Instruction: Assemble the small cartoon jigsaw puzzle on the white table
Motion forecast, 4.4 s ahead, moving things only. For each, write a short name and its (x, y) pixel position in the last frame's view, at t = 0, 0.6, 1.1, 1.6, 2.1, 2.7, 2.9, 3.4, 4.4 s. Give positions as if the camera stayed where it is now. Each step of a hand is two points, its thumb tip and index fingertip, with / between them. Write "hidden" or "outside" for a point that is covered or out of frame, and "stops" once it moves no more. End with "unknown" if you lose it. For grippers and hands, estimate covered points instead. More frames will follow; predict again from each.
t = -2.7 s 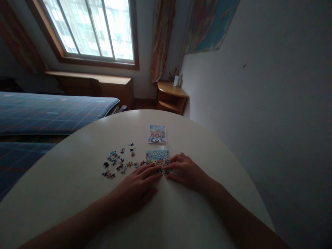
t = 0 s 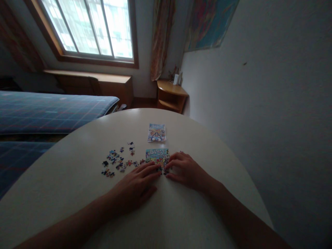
right hand: (167, 176)/(166, 170) (172, 176)/(170, 170) (172, 175)/(171, 170) (171, 175)/(170, 169) (171, 175)/(172, 170) (172, 176)/(172, 171) stops

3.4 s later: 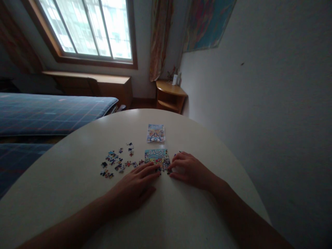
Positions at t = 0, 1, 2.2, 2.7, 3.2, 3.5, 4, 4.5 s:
right hand: (171, 175)/(169, 171) (173, 176)/(169, 174) (177, 174)/(176, 172) (176, 172)/(175, 172) (176, 173)/(175, 172) (175, 174)/(173, 171) (172, 175)/(170, 170) (176, 173)/(173, 168)

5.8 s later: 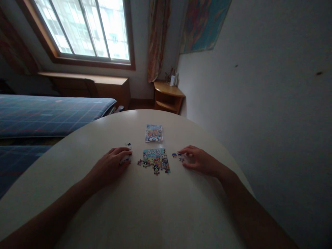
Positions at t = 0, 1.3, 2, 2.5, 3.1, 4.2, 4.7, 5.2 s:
small pink and dark jigsaw piece: hidden hidden (114, 168) (109, 171) (112, 171) (146, 167) (151, 167) (152, 166)
left hand: (131, 160)/(132, 155) (120, 150)/(125, 147) (116, 169)/(119, 167) (108, 173)/(107, 173) (107, 178)/(108, 178) (145, 170)/(146, 170) (144, 168)/(148, 167) (144, 170)/(149, 165)
right hand: (184, 164)/(178, 154) (176, 159)/(171, 149) (176, 159)/(172, 150) (176, 159)/(171, 150) (176, 159)/(171, 150) (161, 170)/(156, 160) (155, 171)/(152, 167) (157, 167)/(155, 162)

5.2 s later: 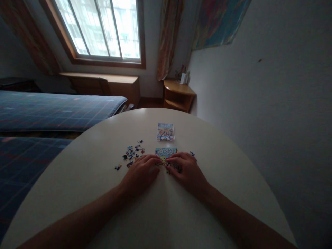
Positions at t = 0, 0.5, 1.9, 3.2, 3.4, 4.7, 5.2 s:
left hand: (155, 168)/(161, 163) (155, 167)/(161, 164) (158, 172)/(166, 173) (150, 161)/(152, 162) (133, 150)/(134, 150) (143, 158)/(144, 156) (142, 160)/(143, 160)
right hand: (168, 167)/(166, 161) (166, 168)/(164, 162) (170, 174)/(168, 167) (173, 178)/(166, 174) (175, 175)/(169, 170) (176, 171)/(170, 166) (175, 172)/(170, 167)

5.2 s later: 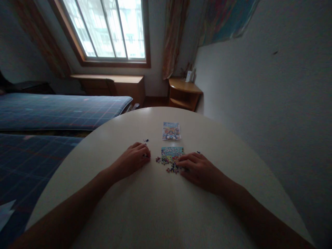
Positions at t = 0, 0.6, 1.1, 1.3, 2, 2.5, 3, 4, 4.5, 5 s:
small blue and white jigsaw piece: hidden hidden hidden (136, 161) (141, 165) (150, 174) (174, 171) (178, 170) stops
left hand: (148, 159)/(149, 159) (157, 161)/(158, 157) (144, 156)/(145, 153) (136, 161)/(136, 161) (141, 168)/(142, 167) (148, 176)/(151, 175) (174, 174)/(171, 174) (168, 183)/(177, 178) (169, 183)/(178, 178) (172, 187)/(180, 175)
right hand: (182, 171)/(176, 166) (182, 171)/(176, 166) (182, 171)/(177, 166) (183, 172)/(177, 167) (182, 172)/(177, 166) (186, 169)/(181, 161) (176, 180)/(175, 171) (183, 172)/(180, 169) (184, 175)/(181, 169) (189, 176)/(185, 170)

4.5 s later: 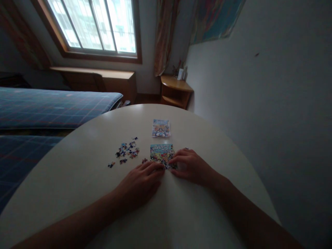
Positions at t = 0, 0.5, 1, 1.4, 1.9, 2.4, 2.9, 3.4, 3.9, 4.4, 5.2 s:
small purple patterned jigsaw piece: hidden hidden hidden hidden (186, 154) (188, 162) stops
small dark blue jigsaw piece: hidden hidden hidden hidden hidden hidden hidden hidden (126, 147) (123, 153) (119, 152)
left hand: (157, 180)/(166, 175) (161, 184)/(168, 171) (161, 186)/(169, 170) (159, 183)/(166, 173) (158, 182)/(167, 173) (157, 181)/(166, 172) (122, 147)/(123, 146) (135, 153)/(135, 149) (126, 146)/(127, 147) (125, 154)/(123, 156) (118, 153)/(117, 153)
right hand: (173, 171)/(169, 165) (177, 172)/(173, 166) (176, 172)/(173, 165) (171, 170)/(170, 166) (185, 154)/(185, 154) (191, 159)/(190, 159) (182, 155)/(180, 153) stops

